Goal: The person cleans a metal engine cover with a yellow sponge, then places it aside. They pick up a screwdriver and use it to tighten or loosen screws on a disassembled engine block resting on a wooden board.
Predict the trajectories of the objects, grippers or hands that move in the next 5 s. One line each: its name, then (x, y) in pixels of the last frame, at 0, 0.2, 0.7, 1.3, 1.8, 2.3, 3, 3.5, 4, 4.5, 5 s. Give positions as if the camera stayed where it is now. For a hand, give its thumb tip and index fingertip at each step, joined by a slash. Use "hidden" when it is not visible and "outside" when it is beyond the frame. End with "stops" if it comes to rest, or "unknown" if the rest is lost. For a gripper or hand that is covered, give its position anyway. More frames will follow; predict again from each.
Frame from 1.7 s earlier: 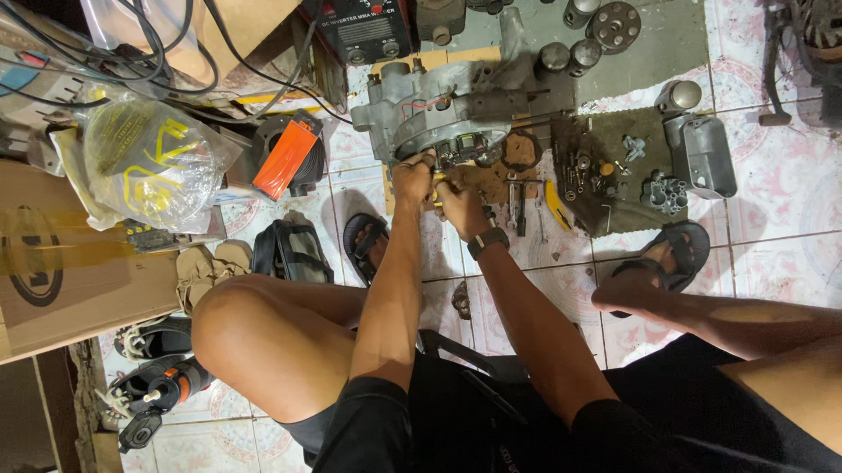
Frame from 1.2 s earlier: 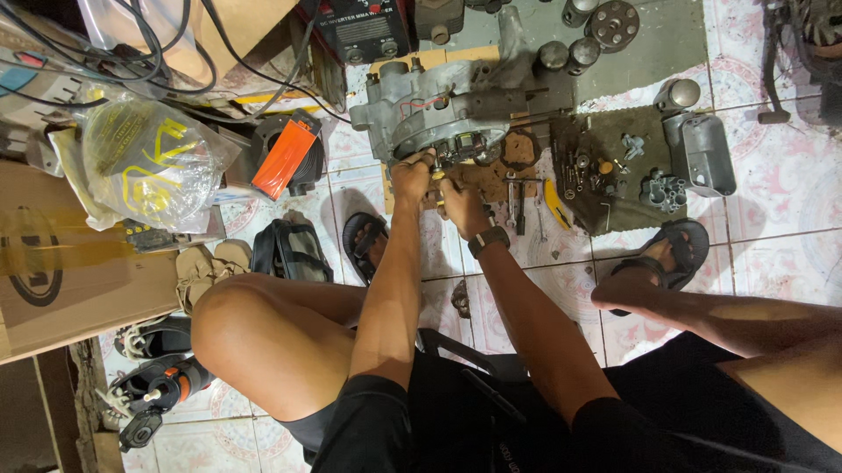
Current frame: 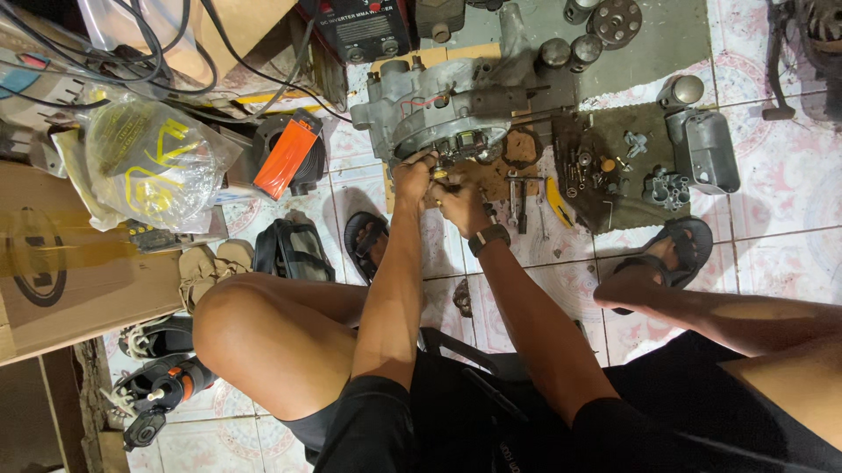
yellow and black screwdriver: (439, 179) (439, 180) (440, 180) (443, 181) (444, 186) (480, 202) (514, 207) (537, 191) (527, 176) (528, 171) (510, 173)
left hand: (437, 154)/(435, 150) (438, 156)/(437, 150) (435, 149)/(433, 149) (440, 146)/(436, 150) (439, 153)/(437, 156) (481, 195)/(475, 199) (528, 209)/(523, 206) (547, 200)/(549, 197) (535, 184)/(535, 181) (539, 169)/(540, 165) (515, 172)/(516, 168)
right hand: (434, 173)/(438, 180) (439, 181)/(439, 188) (437, 185)/(443, 183) (440, 184)/(445, 180) (440, 187)/(445, 184) (492, 207)/(489, 209) (530, 205)/(529, 208) (587, 206)/(590, 209) (582, 163)/(582, 160) (574, 137)/(580, 143) (594, 161)/(600, 157)

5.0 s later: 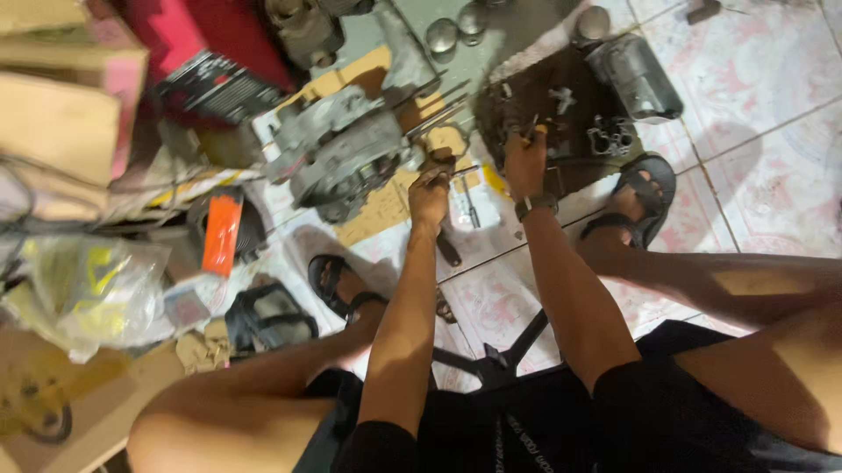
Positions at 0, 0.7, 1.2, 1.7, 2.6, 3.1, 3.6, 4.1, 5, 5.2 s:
yellow and black screwdriver: (439, 176) (399, 191) (397, 186) (396, 196) (398, 177) (400, 191) (403, 193) (401, 200) (397, 195) (399, 194)
left hand: (443, 174)/(445, 168) (368, 181)/(379, 193) (359, 176)/(369, 195) (364, 173)/(374, 189) (368, 178)/(361, 198) (367, 187)/(370, 200) stops
right hand: (513, 140)/(523, 130) (395, 185)/(398, 180) (388, 181)/(388, 183) (389, 175)/(385, 191) (396, 171)/(394, 183) (398, 179)/(394, 189) (399, 181)/(404, 191) (397, 195)/(400, 201) stops

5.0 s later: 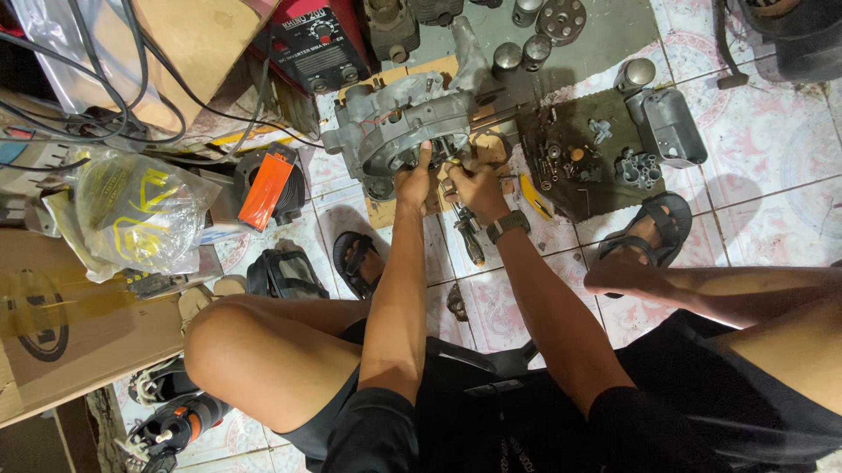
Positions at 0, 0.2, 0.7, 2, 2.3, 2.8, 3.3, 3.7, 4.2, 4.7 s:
right hand: (442, 169)/(448, 172) (445, 170)/(447, 174) (447, 170)/(448, 175) (438, 188)/(443, 177) (444, 168)/(457, 166) (441, 175)/(448, 170) (445, 181)/(452, 172) (441, 170)/(449, 169) stops

